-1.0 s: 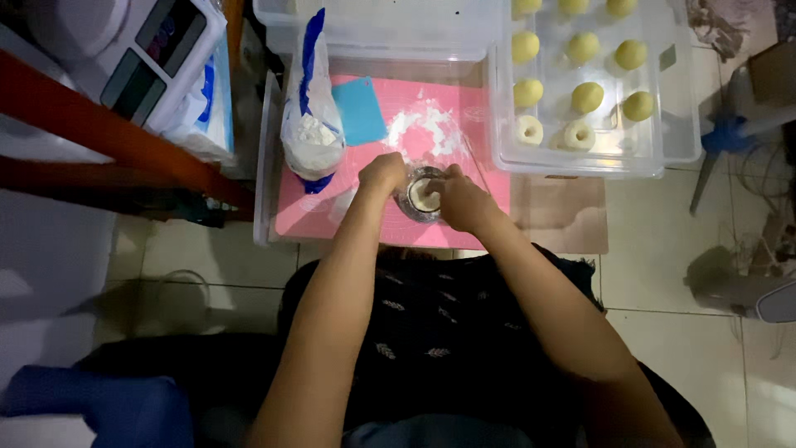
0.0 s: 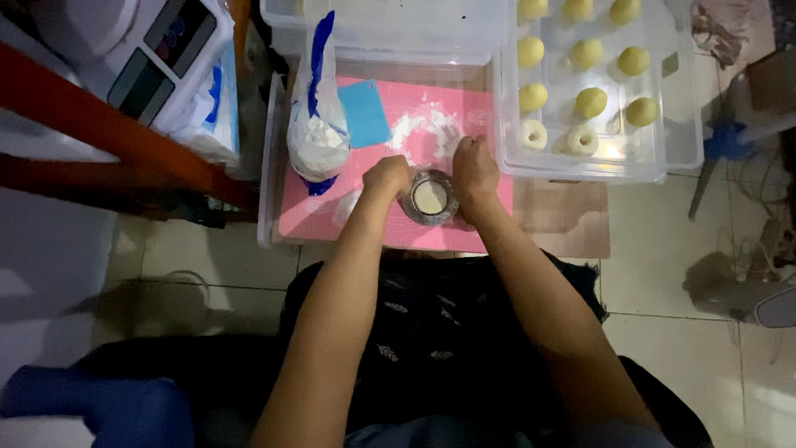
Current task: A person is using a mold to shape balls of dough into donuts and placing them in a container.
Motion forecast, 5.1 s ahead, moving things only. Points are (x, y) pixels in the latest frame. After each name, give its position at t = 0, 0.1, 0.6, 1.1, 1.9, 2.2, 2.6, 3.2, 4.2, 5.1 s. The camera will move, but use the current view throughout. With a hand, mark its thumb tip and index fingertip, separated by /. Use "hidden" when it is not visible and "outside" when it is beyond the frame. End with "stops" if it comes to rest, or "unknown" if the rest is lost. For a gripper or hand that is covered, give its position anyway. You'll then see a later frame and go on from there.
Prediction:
pale dough piece: (430, 197) (430, 197) (430, 197) (430, 197) (430, 197) (430, 197) (427, 197) (423, 194) (464, 131) (480, 107)
round metal donut mold: (430, 198) (430, 198) (429, 199) (427, 199) (428, 197) (428, 198) (427, 198) (425, 195) (416, 133) (430, 202)
thin wooden skewer: hidden hidden (428, 166) (425, 166) (456, 173) (468, 175) (485, 179) stops
left hand: (401, 195)/(401, 179) (402, 194)/(401, 177) (408, 185)/(407, 179) (408, 191)/(405, 175) (399, 191)/(398, 179) (398, 192)/(397, 183) (400, 191)/(398, 181) (404, 197)/(399, 193) (411, 146)/(386, 124) (420, 119)/(418, 118)
right hand: (469, 146)/(467, 150) (471, 139)/(467, 139) (424, 166)/(431, 165) (425, 168)/(429, 167) (469, 169)/(469, 171) (429, 170)/(432, 175) (447, 205)/(446, 211) (434, 202)/(434, 195) (463, 129)/(461, 136) (480, 97)/(470, 110)

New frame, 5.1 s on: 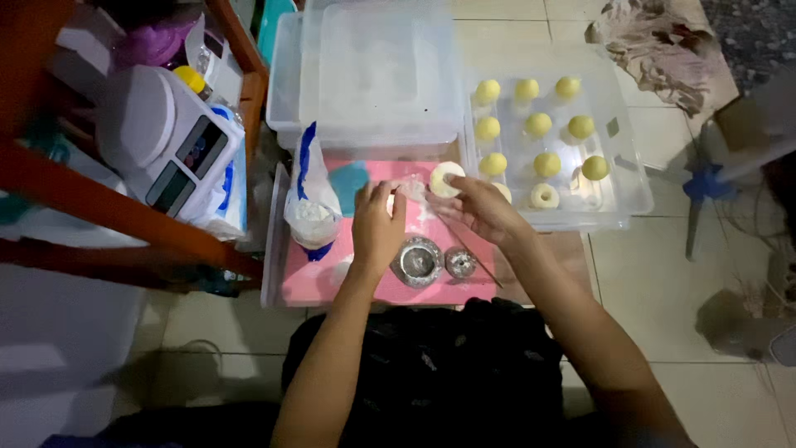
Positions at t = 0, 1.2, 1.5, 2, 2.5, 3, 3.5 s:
pale dough piece: (446, 179) (402, 172) (401, 173) (412, 171) (410, 176) (409, 176) (401, 183)
left hand: (397, 193)/(396, 192) (415, 179)/(395, 174) (412, 177)/(391, 180) (390, 170)/(388, 150) (374, 150)/(397, 158) (379, 148)/(396, 158) (368, 153)/(397, 169)
right hand: (443, 172)/(439, 182) (421, 179)/(406, 177) (421, 172)/(402, 169) (449, 139)/(421, 158) (434, 148)/(412, 169) (430, 156)/(409, 177) (420, 161)/(402, 188)

